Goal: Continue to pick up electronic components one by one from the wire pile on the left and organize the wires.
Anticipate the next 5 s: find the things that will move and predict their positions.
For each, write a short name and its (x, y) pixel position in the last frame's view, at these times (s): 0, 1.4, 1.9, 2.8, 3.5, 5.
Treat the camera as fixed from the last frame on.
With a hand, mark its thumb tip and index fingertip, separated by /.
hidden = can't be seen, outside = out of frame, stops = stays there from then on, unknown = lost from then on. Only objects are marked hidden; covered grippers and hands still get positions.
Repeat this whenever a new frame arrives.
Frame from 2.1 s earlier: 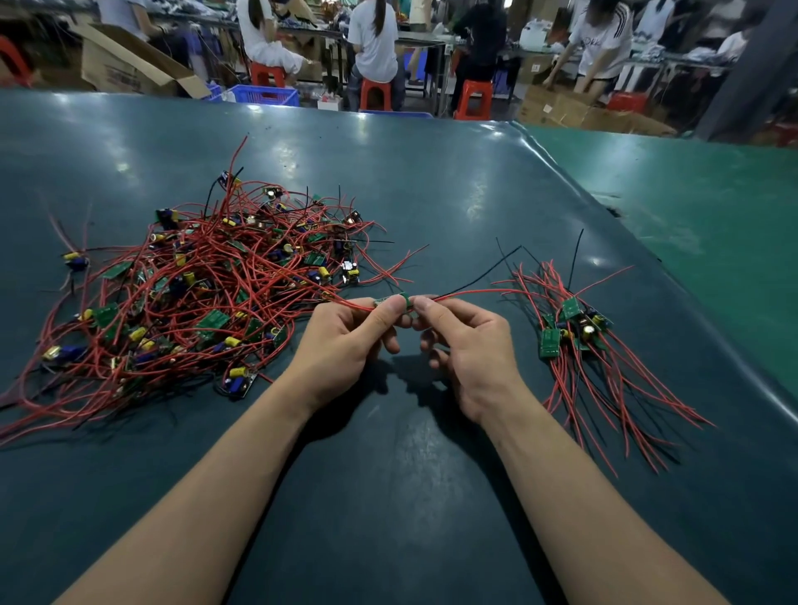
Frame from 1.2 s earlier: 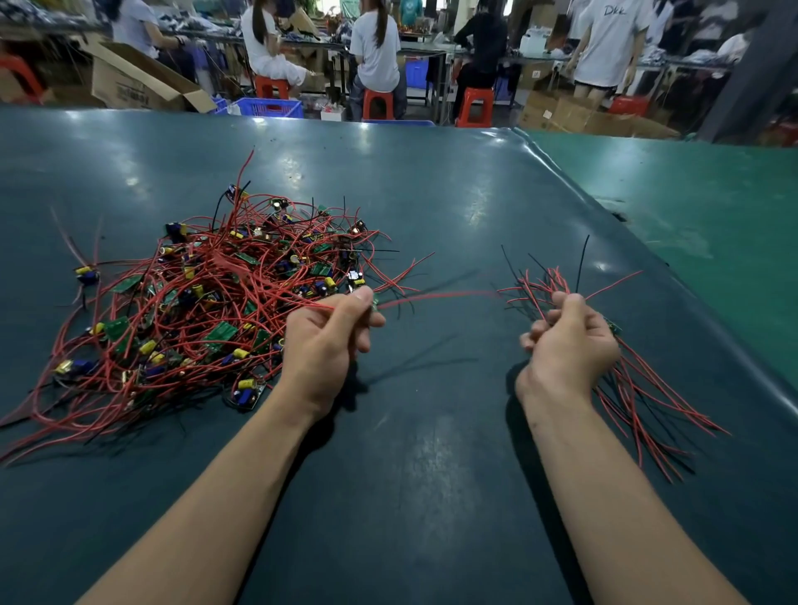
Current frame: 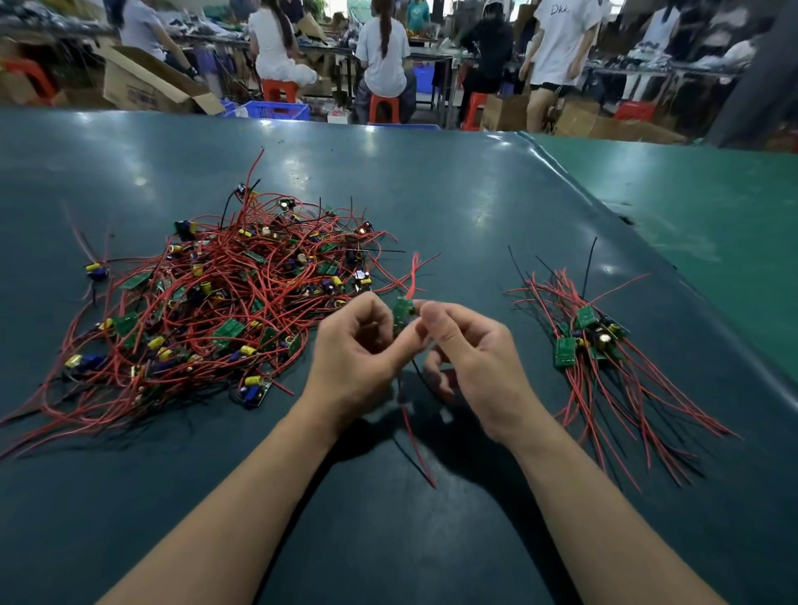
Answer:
small green circuit board with red and black wires: (403, 311) (419, 332) (573, 306) (555, 323) stops
small green circuit board with red and black wires: hidden hidden hidden hidden (412, 320) (522, 310)
left hand: (429, 321)/(381, 345) (433, 342)/(436, 337) (325, 283)/(318, 274) (280, 258)/(263, 250) (399, 341)/(378, 301) (425, 305)/(420, 293)
right hand: (427, 311)/(410, 321) (425, 315)/(412, 333) (544, 298)/(544, 306) (480, 288)/(459, 306) (430, 299)/(423, 302) (507, 287)/(477, 275)

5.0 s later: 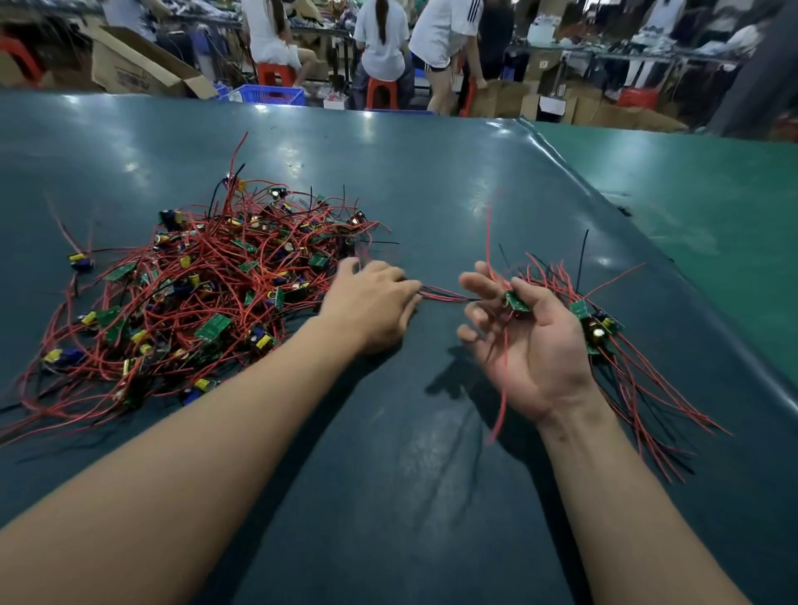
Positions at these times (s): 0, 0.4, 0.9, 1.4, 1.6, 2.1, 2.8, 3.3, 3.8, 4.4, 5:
small green circuit board with red and black wires: (516, 303) (456, 308) (431, 321) (398, 285) (401, 293) (405, 309) (414, 313) (413, 313) (418, 322) (428, 336) (420, 324)
left hand: (419, 297)/(414, 284) (393, 318)/(401, 291) (433, 329)/(426, 322) (387, 288)/(392, 279) (389, 289)/(395, 277) (404, 302)/(395, 306) (414, 309)/(404, 319) (421, 317)/(408, 323) (432, 322)/(418, 329) (442, 338)/(428, 346) (432, 328)/(409, 333)
right hand: (502, 280)/(471, 267) (448, 293)/(435, 278) (430, 298)/(411, 293) (412, 321)/(408, 277) (405, 315)/(405, 275) (411, 307)/(407, 291) (520, 272)/(520, 299) (423, 306)/(423, 309) (458, 298)/(449, 294) (482, 297)/(477, 279) (498, 304)/(502, 282)

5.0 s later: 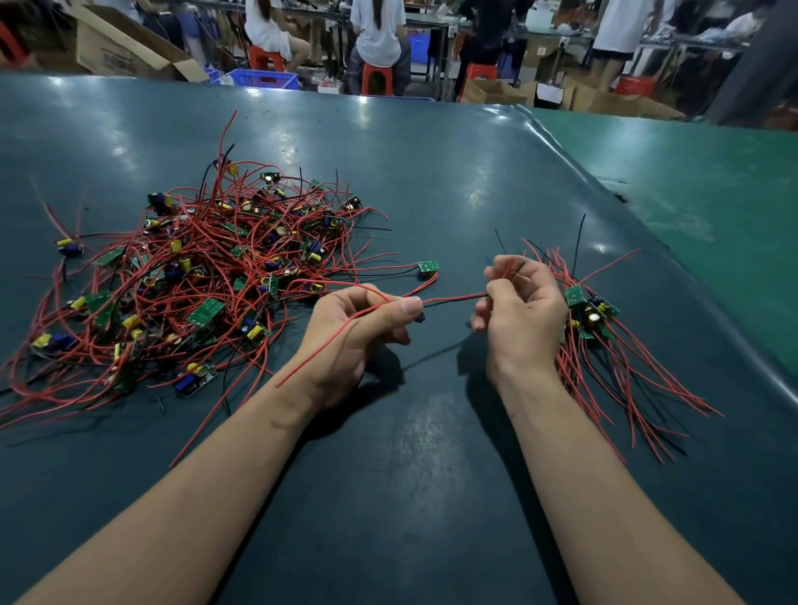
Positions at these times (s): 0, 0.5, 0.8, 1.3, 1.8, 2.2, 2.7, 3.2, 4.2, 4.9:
small green circuit board with red and black wires: (414, 309) (373, 294) (395, 314) (418, 333) (409, 350) (406, 355) (412, 365) (411, 336) (406, 324) (386, 288)
left hand: (426, 312)/(402, 317) (376, 268)/(364, 290) (428, 314)/(395, 321) (420, 318)/(404, 338) (417, 335)/(398, 342) (424, 348)/(385, 352) (427, 355)/(396, 363) (418, 325)/(391, 341) (417, 318)/(407, 333) (397, 287)/(407, 296)
right hand: (493, 290)/(497, 267) (465, 275)/(468, 259) (399, 295)/(389, 303) (429, 284)/(422, 299) (431, 290)/(399, 294) (455, 274)/(447, 275) (487, 263)/(466, 264) (426, 289)/(409, 309) (502, 245)/(451, 271) (481, 266)/(472, 267)

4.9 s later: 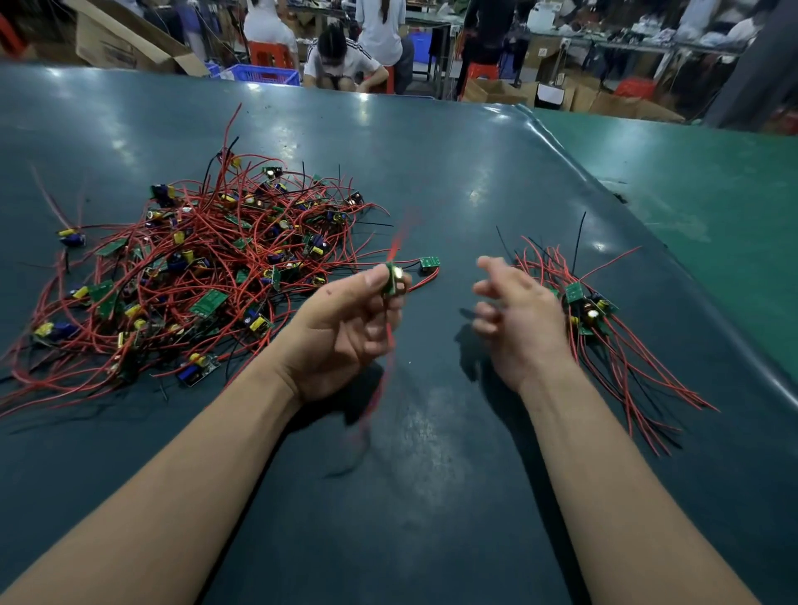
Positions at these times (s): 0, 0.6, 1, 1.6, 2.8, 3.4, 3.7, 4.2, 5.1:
small green circuit board with red and black wires: (393, 279) (409, 290) (432, 280) (539, 304) stops
small green circuit board with red and black wires: (429, 264) (429, 264) (429, 264) (429, 264) (401, 292) (370, 275) (382, 281) (419, 319) (414, 347)
left hand: (402, 280)/(411, 290) (407, 287)/(404, 286) (413, 290)/(414, 294) (367, 293)/(357, 273) (394, 278)/(396, 298) (360, 257)/(371, 268) (378, 261)/(385, 278) (427, 298)/(427, 320) (424, 325)/(407, 345)
right hand: (484, 262)/(474, 264) (399, 321)/(398, 294) (435, 288)/(437, 251) (445, 302)/(439, 294) (414, 288)/(417, 284) (412, 326)/(385, 298) (420, 276)/(409, 284) (425, 284)/(415, 295) (451, 272)/(446, 284)

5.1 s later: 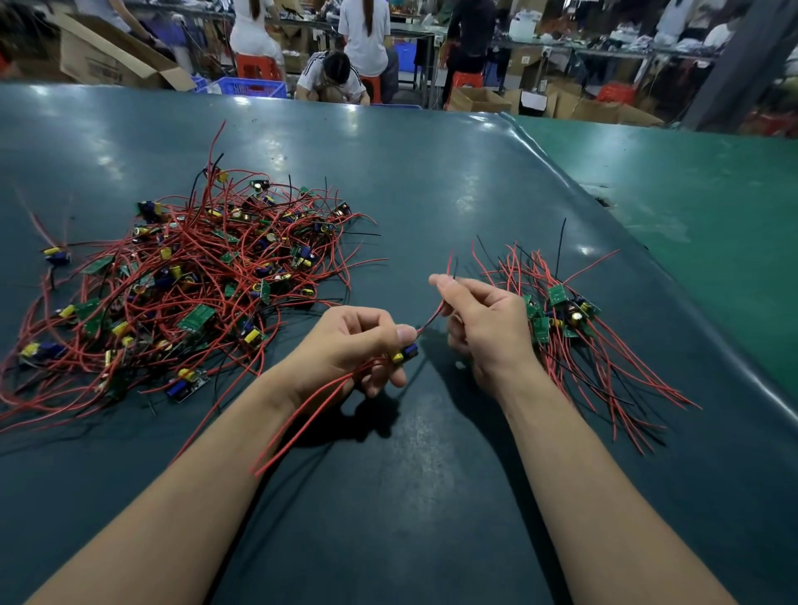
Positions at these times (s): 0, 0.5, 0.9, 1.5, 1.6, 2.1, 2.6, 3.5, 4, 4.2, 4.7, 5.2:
small green circuit board with red and black wires: (404, 353) (400, 347) (402, 349) (401, 350) (404, 351) (402, 336) (398, 330) (387, 291) (398, 298) (398, 302) (363, 271) (434, 288)
left hand: (413, 331)/(396, 352) (408, 327)/(395, 346) (409, 328)/(398, 349) (418, 330)/(401, 351) (419, 332)/(402, 351) (411, 315)/(400, 339) (418, 323)/(409, 337) (374, 273)/(402, 282) (405, 308)/(404, 291) (402, 312)/(403, 296) (349, 266)/(364, 293) (355, 256)/(380, 323)
right hand: (438, 279)/(433, 290) (461, 271)/(447, 260) (465, 270)/(467, 255) (471, 272)/(465, 266) (475, 271)/(466, 263) (416, 294)/(404, 300) (517, 261)/(495, 269) (422, 284)/(413, 282) (434, 272)/(424, 283) (487, 259)/(476, 272) (377, 314)/(378, 308) (483, 256)/(467, 297)

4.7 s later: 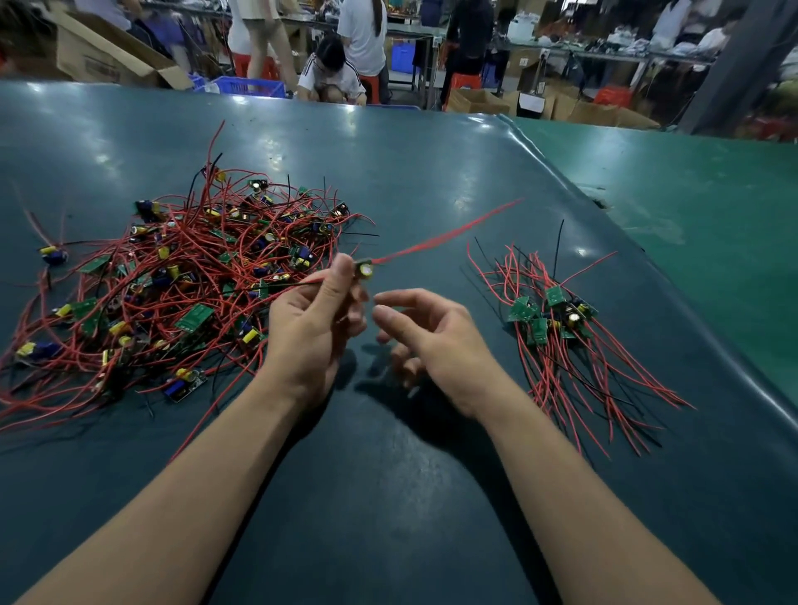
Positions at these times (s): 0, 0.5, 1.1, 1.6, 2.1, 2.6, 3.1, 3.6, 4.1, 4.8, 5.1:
small green circuit board with red and black wires: (362, 269) (431, 287) (522, 309) (522, 309) (522, 309) (522, 309) (522, 309) (522, 309) hidden hidden hidden
small green circuit board with red and black wires: hidden hidden hidden hidden (394, 291) (388, 285) (386, 289) (406, 321) (402, 346) (399, 362) (394, 327)
left hand: (348, 264)/(362, 291) (353, 254)/(378, 321) (294, 283)/(267, 262) (264, 258)/(260, 249) (383, 295)/(389, 277) (395, 291)/(390, 311) (372, 275)/(393, 289) (403, 298)/(418, 315) (413, 325)/(416, 336) (412, 343)/(406, 351) (410, 318)/(413, 320)
right hand: (376, 313)/(376, 306) (480, 254)/(465, 295) (444, 273)/(435, 297) (432, 276)/(425, 300) (404, 286)/(397, 281) (394, 292)/(402, 289) (409, 294)/(398, 286) (401, 288)/(387, 297) (457, 264)/(449, 273) (479, 265)/(464, 278) (490, 253)/(467, 263)

